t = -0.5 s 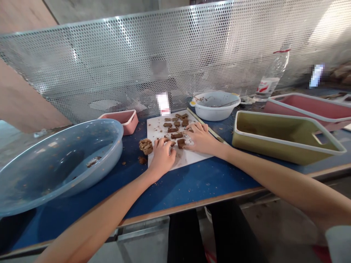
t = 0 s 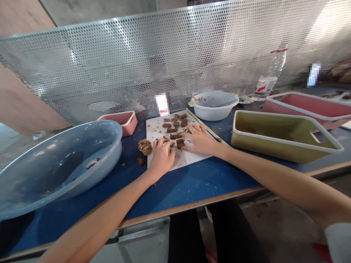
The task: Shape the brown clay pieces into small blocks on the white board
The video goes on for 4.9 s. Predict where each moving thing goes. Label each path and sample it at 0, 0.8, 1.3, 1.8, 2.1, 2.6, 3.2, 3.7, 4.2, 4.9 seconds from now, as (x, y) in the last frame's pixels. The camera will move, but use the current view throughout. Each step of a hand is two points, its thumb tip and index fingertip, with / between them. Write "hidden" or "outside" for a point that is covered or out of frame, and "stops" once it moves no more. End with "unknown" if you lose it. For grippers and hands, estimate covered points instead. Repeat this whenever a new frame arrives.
left hand: (171, 149)/(174, 146) (170, 149)/(174, 145) (170, 149)/(173, 145) (170, 148)/(173, 143) (169, 148)/(172, 143) (180, 150)/(170, 136) (182, 149)/(167, 134) (181, 150)/(167, 134) (181, 149)/(167, 134) (178, 148)/(167, 134)

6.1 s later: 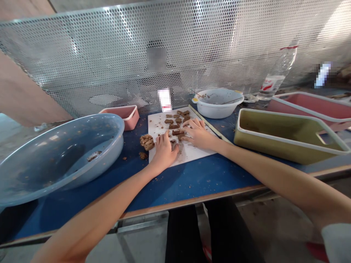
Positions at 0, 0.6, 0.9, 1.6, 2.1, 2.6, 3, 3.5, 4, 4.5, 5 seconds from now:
left hand: (176, 144)/(170, 131) (175, 145)/(170, 131) (175, 145)/(170, 131) (176, 145)/(175, 137) (177, 146)/(181, 140) (179, 148)/(183, 144) (180, 148)/(183, 145) (179, 148)/(183, 144) (181, 146)/(180, 141) stops
right hand: (182, 137)/(180, 132) (183, 136)/(182, 136) (184, 136)/(182, 136) (186, 141)/(183, 138) (188, 141)/(186, 137) (188, 139)/(186, 136) (187, 139)/(186, 137) (187, 138)/(186, 136) (186, 142)/(185, 138) (188, 143)/(185, 140) (187, 144)/(185, 141)

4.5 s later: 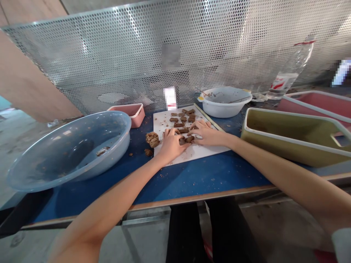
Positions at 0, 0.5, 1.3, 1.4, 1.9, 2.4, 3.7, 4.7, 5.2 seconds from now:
oblong brown clay piece: (182, 141) (183, 141) (177, 139) (172, 134) stops
large crumbly clay lump: (152, 140) (152, 140) (152, 140) (152, 140) (155, 133) (157, 139) (153, 136) (151, 141) (151, 141)
left hand: (190, 144)/(184, 140) (189, 143)/(185, 140) (182, 140)/(183, 133) (174, 135)/(176, 130) (159, 130)/(160, 131) (156, 128)/(159, 131) (150, 126)/(153, 127) (150, 126)/(151, 127) unknown
right hand: (192, 141)/(189, 139) (191, 143)/(190, 140) (191, 143)/(189, 136) (191, 141)/(189, 135) (192, 136)/(189, 133) (191, 137)/(188, 134) (154, 141)/(155, 135) (150, 146)/(154, 141) (152, 144)/(154, 143)

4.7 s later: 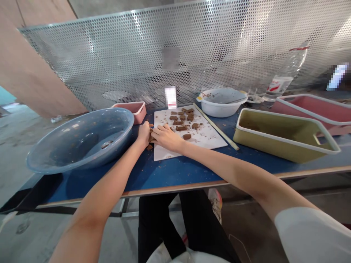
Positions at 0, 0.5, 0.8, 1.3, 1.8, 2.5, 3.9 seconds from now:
right hand: (150, 141)/(153, 137) (152, 139)/(154, 139) (154, 138)/(155, 137) (152, 140)/(151, 140) (149, 147)/(157, 147) (149, 150)/(152, 148) (151, 146)/(151, 146)

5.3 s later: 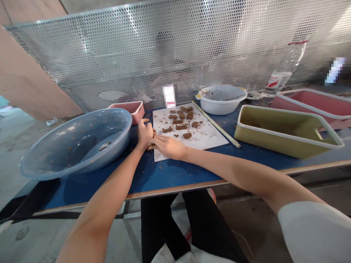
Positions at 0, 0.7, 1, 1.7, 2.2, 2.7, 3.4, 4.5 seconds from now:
right hand: (152, 146)/(150, 146) (148, 149)/(153, 148) (148, 150)/(154, 148) (150, 146)/(153, 146) (152, 143)/(155, 143) (152, 142)/(156, 143) (152, 142)/(155, 144) (160, 139)/(155, 144)

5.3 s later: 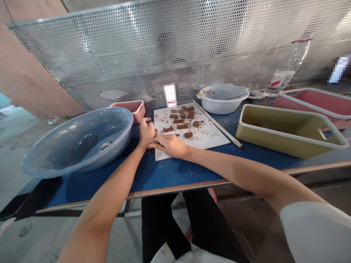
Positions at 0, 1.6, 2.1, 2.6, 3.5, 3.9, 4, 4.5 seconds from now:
handful of brown clay bits: hidden hidden hidden (261, 120) (169, 142) (174, 141) (175, 141) (172, 141)

